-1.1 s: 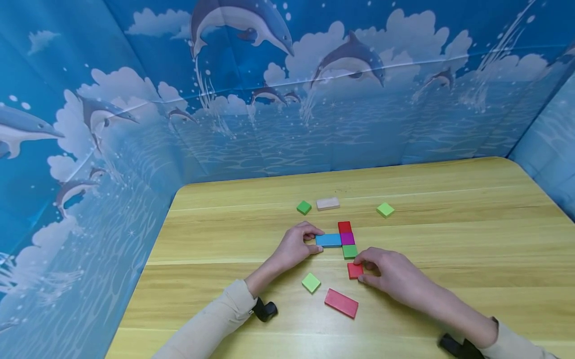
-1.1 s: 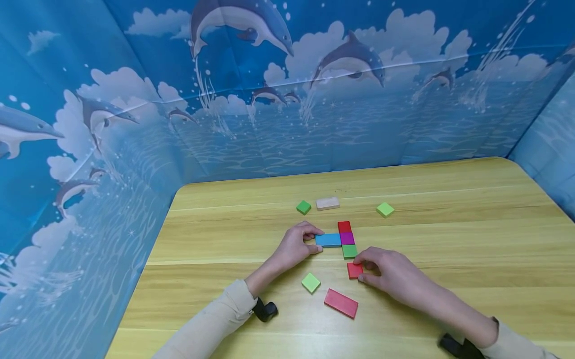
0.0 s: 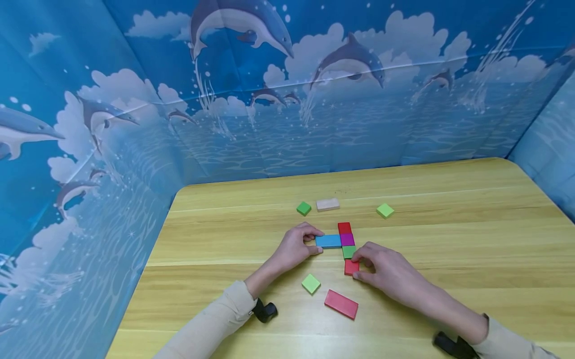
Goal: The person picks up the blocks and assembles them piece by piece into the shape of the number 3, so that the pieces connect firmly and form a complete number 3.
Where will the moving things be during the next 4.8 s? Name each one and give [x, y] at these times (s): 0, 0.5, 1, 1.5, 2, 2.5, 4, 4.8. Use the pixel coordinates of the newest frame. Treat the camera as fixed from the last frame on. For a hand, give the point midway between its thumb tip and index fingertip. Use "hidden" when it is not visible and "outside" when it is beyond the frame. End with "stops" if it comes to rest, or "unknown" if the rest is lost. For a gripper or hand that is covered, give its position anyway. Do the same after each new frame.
left hand: [333, 242] [333, 243] [332, 243] [333, 242] [332, 242] [333, 240] [348, 304] [346, 299]
right hand: [361, 269] [360, 269] [362, 255] [355, 250] stops

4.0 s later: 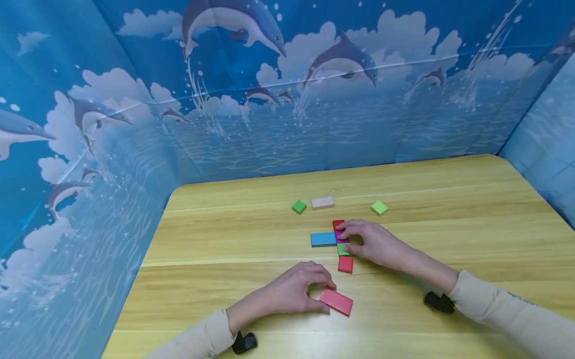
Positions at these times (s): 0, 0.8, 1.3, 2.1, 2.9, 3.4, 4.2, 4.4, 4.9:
pink-red rectangular block: [336, 301] [335, 295] [330, 283] [331, 278] stops
left hand: [342, 301] [340, 296] [336, 283] [337, 280] [327, 278] [321, 282] [318, 274] stops

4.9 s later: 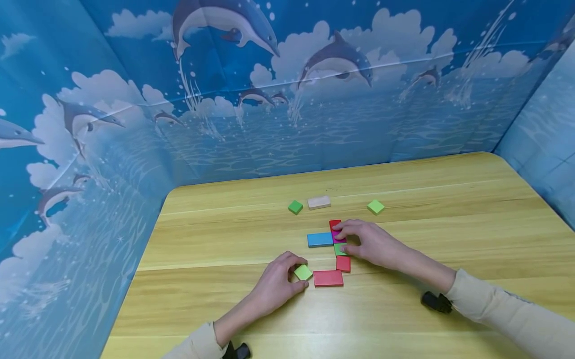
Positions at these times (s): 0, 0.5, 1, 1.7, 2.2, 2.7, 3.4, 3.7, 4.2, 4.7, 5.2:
left hand: [316, 274] [317, 273] [317, 267] [310, 247] [317, 239] [324, 241] stops
right hand: [346, 245] [346, 245] [346, 245] [347, 246] [347, 246] [346, 246] [346, 244] [344, 240] [356, 231] [376, 218] [381, 212]

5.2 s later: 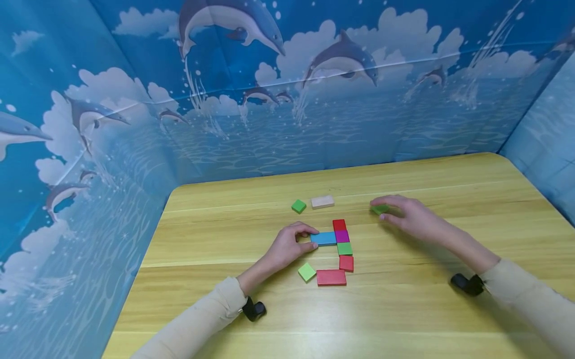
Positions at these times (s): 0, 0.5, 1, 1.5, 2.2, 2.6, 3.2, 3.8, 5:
light green square block: [379, 207] [379, 207] [378, 208] [374, 208] [362, 211] [352, 211] [343, 210] [337, 211] [335, 213]
right hand: [384, 212] [385, 207] [387, 208] [383, 209] [371, 210] [361, 210] [352, 209] [348, 212] [346, 211]

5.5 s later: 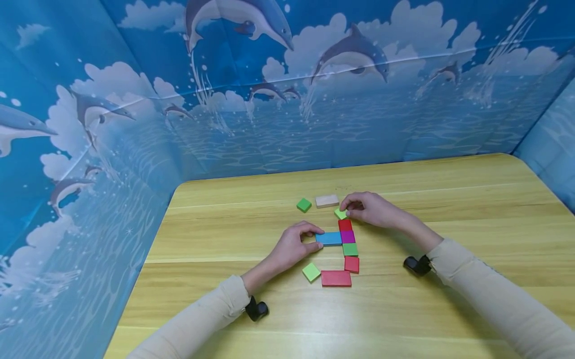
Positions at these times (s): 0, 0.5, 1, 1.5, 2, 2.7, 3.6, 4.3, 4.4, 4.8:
left hand: [332, 239] [332, 240] [333, 239] [333, 239] [333, 239] [333, 239] [333, 239] [333, 232] [331, 229] [329, 215]
right hand: [353, 212] [353, 212] [355, 211] [357, 224] [355, 235] [354, 240] stops

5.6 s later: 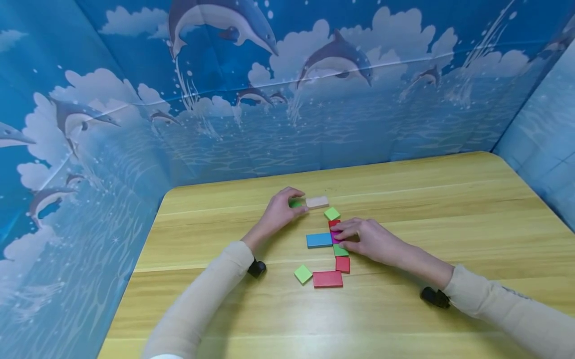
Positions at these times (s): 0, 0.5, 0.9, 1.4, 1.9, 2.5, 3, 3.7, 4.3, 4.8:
left hand: [316, 202] [321, 202] [321, 204] [319, 206] [319, 209] [320, 209] [314, 207] [304, 209] stops

